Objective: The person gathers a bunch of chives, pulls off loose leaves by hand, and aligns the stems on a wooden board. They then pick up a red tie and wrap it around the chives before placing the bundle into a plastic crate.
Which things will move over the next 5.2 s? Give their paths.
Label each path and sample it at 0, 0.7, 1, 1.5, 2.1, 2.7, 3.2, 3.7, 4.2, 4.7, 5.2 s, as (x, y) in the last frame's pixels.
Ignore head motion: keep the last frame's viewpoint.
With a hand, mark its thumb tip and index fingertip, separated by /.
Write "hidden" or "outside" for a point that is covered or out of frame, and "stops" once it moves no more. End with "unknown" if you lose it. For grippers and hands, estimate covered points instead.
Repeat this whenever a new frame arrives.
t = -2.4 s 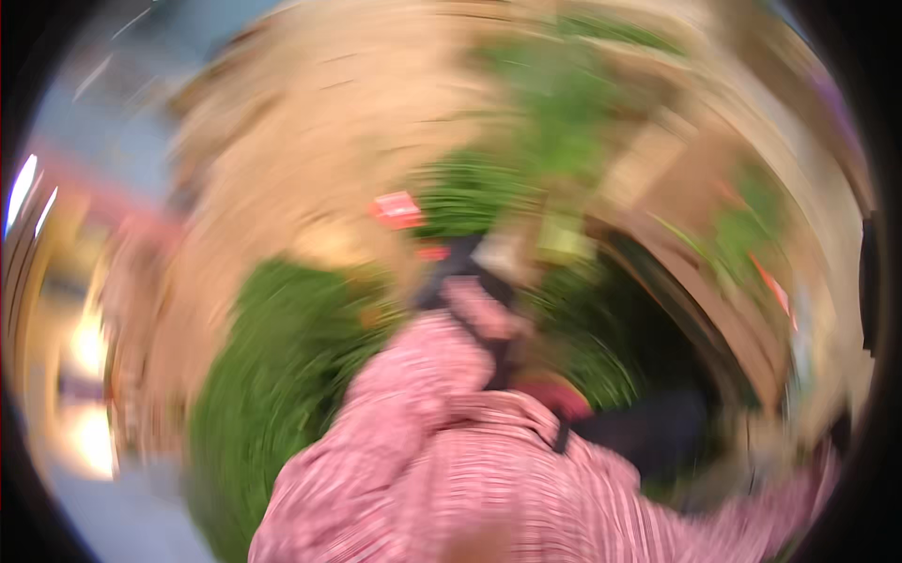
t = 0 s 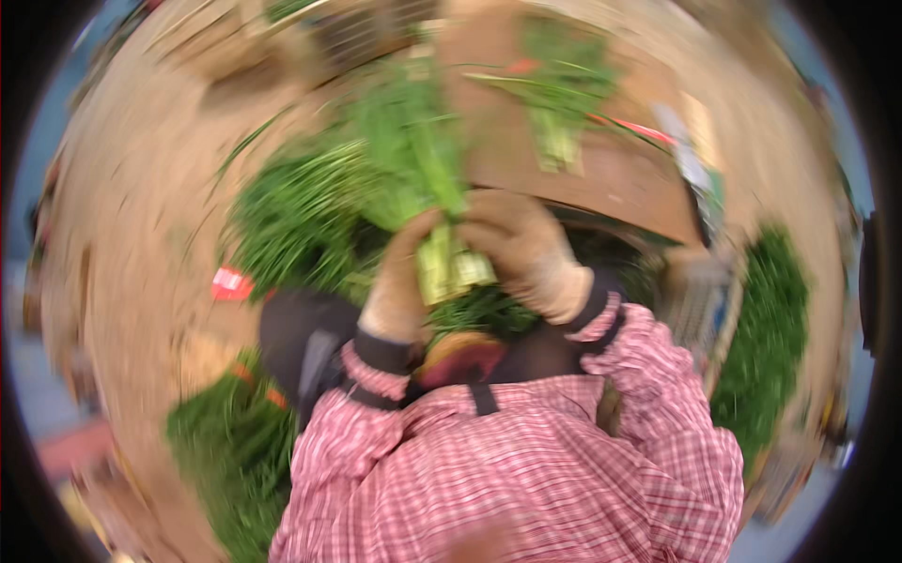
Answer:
large bunch of green chives: (420, 176) (456, 165) (468, 170) (470, 178) (458, 176) (474, 168) (477, 191) (508, 187) (539, 202) (537, 211) (536, 220)
left hand: (433, 214)/(457, 202) (486, 223)/(494, 206) (490, 220)/(506, 212) (480, 218)/(499, 216) (500, 240)/(492, 219) (510, 265)/(495, 228) (514, 279)/(504, 248) (506, 298)/(503, 263) (510, 317)/(511, 289) (504, 321)/(505, 299) (513, 316)/(514, 287)
right hand: (486, 236)/(466, 221) (551, 85)/(560, 84) unknown

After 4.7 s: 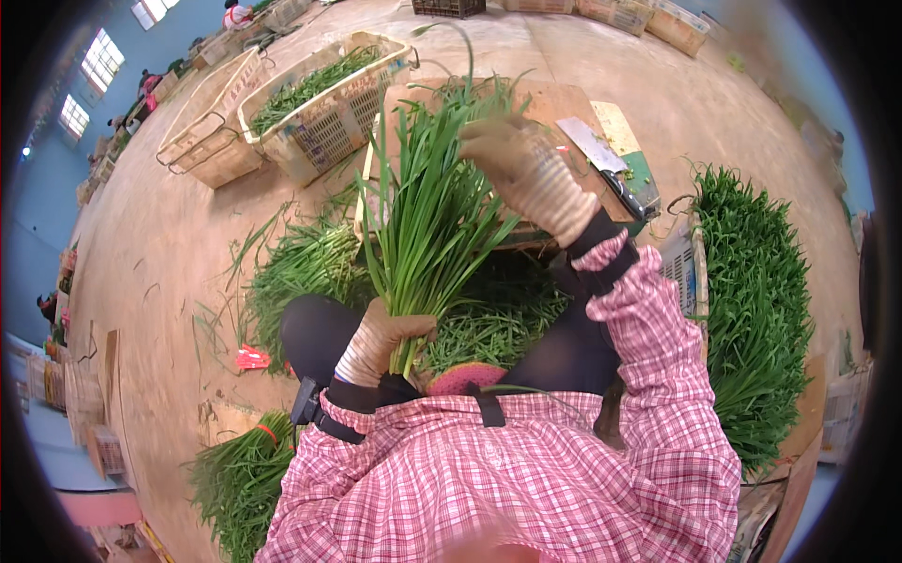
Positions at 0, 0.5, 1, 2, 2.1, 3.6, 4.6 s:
large bunch of green chives: (426, 232) (429, 240) (420, 238) (379, 226) (379, 226) (347, 262) (282, 277)
left hand: (430, 320)/(428, 304) (436, 314)/(435, 296) (428, 309)/(431, 297) (403, 303)/(404, 296) (400, 300)/(401, 295) (345, 347)/(356, 326) (287, 357)/(301, 335)
right hand: (477, 163)/(464, 149) (487, 231)/(482, 214) (489, 209)/(500, 210) (408, 244)/(422, 238) (405, 240)/(421, 236) (461, 216)/(456, 208) (509, 277)/(520, 265)

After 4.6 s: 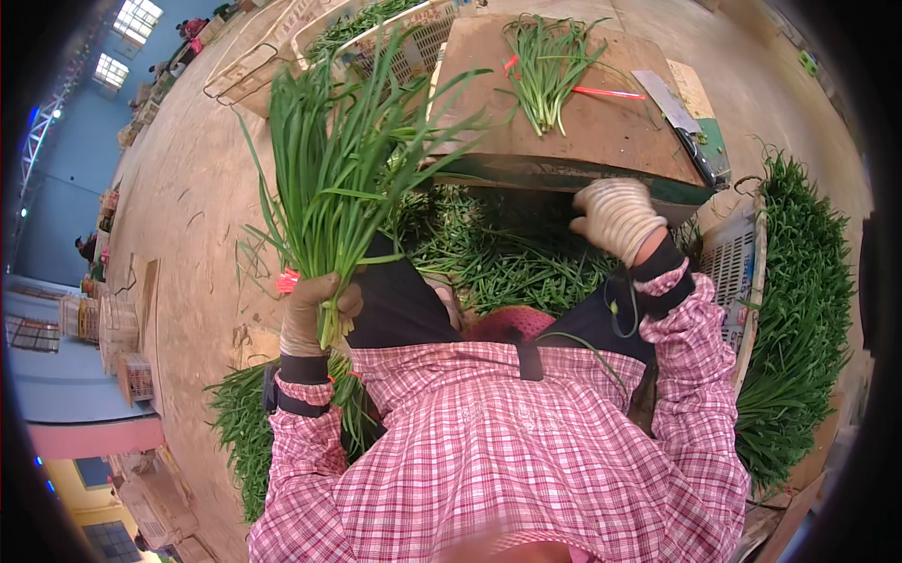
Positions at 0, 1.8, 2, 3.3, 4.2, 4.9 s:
large bunch of green chives: (335, 190) (352, 210) (363, 232) (268, 214) (352, 213) (321, 150)
left hand: (331, 274)/(350, 253) (320, 312)/(328, 269) (311, 307)/(325, 267) (261, 276)/(286, 261) (360, 263)/(376, 253) (340, 165)/(353, 166)
right hand: (578, 219)/(590, 210) (452, 226)/(424, 215) (467, 205)/(440, 207) (581, 216)/(583, 211) (530, 213)/(527, 211) (562, 210)/(571, 208)

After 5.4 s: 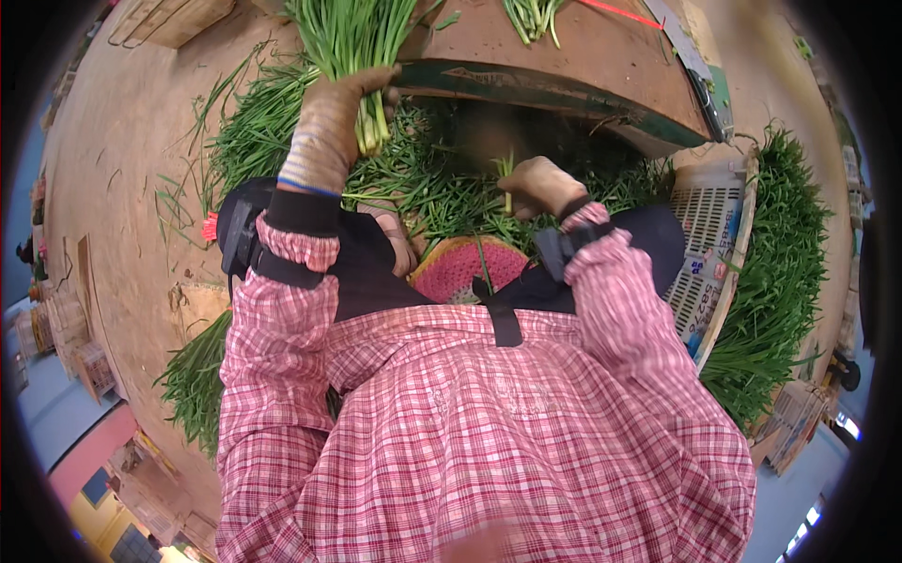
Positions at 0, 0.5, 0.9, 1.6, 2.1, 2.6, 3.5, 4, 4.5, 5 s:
large bunch of green chives: (355, 35) (420, 84) (458, 96) (430, 107) (473, 102) (495, 79) (519, 73) (503, 77) (519, 79) (507, 47)
left hand: (385, 70)/(392, 70) (462, 145)/(405, 118) (474, 172)/(434, 145) (466, 208)/(475, 178) (479, 208)/(480, 183) (499, 166)/(486, 149) (457, 170)/(468, 146) (433, 178)/(439, 139) (442, 160)/(442, 125) (432, 153)/(423, 127)
right hand: (500, 188)/(506, 192) (460, 168)/(457, 160) (459, 180)/(458, 162) (545, 56)/(550, 29) (570, 1)/outside (629, 103)/(608, 71) (533, 131)/(521, 109) (688, 37)/(703, 20) (503, 117)/(510, 103) (468, 122)/(478, 112)

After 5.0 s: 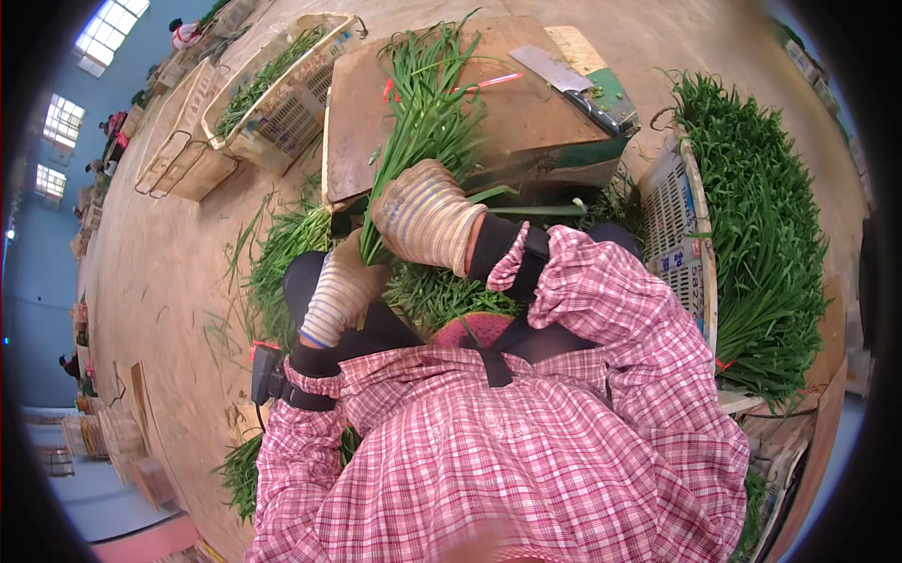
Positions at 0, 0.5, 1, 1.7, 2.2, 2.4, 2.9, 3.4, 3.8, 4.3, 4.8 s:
large bunch of green chives: (409, 162) (351, 202) (349, 206) (378, 200) (379, 208) (384, 213) (364, 219) (374, 225) (372, 229) (365, 228) (365, 232)
left hand: (390, 253)/(379, 237) (348, 270)/(355, 260) (350, 267)/(352, 270) (375, 267)/(368, 255) (382, 271)/(377, 260) (383, 272)/(382, 266) (364, 283)/(377, 282) (374, 289)/(380, 287) (372, 290)/(380, 287) (366, 292)/(377, 290) (370, 296)/(373, 291)
right hand: (396, 225)/(403, 215) (461, 172)/(445, 147) (462, 144)/(456, 129) (475, 178)/(450, 167) (443, 191)/(440, 187) (431, 202)/(440, 181) (418, 230)/(417, 221) (429, 160)/(424, 153) (429, 186)/(422, 169) (419, 202)/(409, 189) (408, 216)/(402, 198)

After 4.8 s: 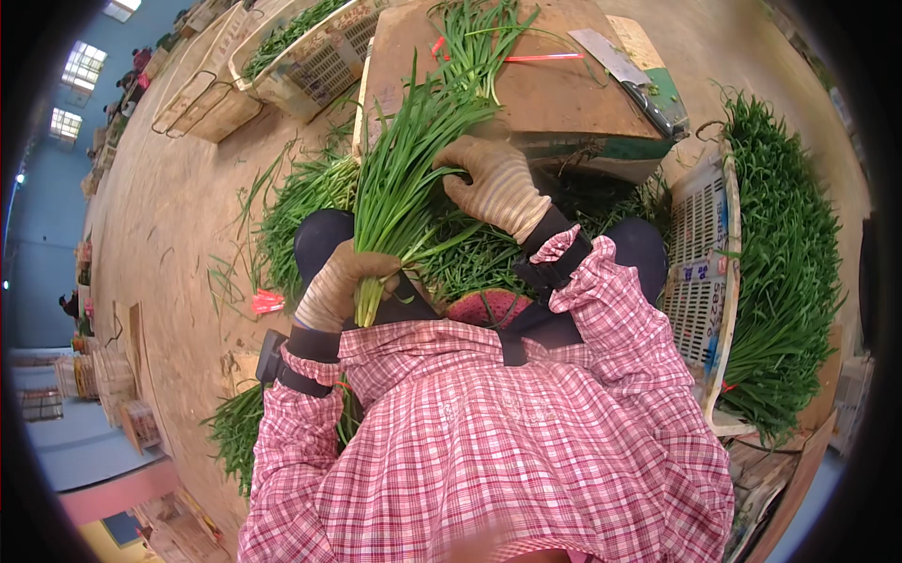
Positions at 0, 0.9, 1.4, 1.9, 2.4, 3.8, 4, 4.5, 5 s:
large bunch of green chives: (397, 190) (397, 190) (409, 194) (418, 182) (427, 185) (313, 102) (417, 137) (441, 151) (456, 143)
left hand: (394, 259)/(398, 254) (374, 272)/(391, 251) (388, 265)/(385, 251) (405, 254)/(399, 235) (409, 261)/(403, 242) (356, 158)/(377, 147) (443, 157)/(451, 157) (479, 185)/(479, 181) (504, 188)/(502, 179)
right hand: (446, 180)/(441, 160) (532, 119)/(544, 102) (582, 171)/(572, 157) (511, 198)/(506, 206) (474, 211)/(478, 202) (516, 160)/(519, 145) (461, 143)/(468, 158) (488, 204)/(490, 193) (478, 215)/(485, 192)

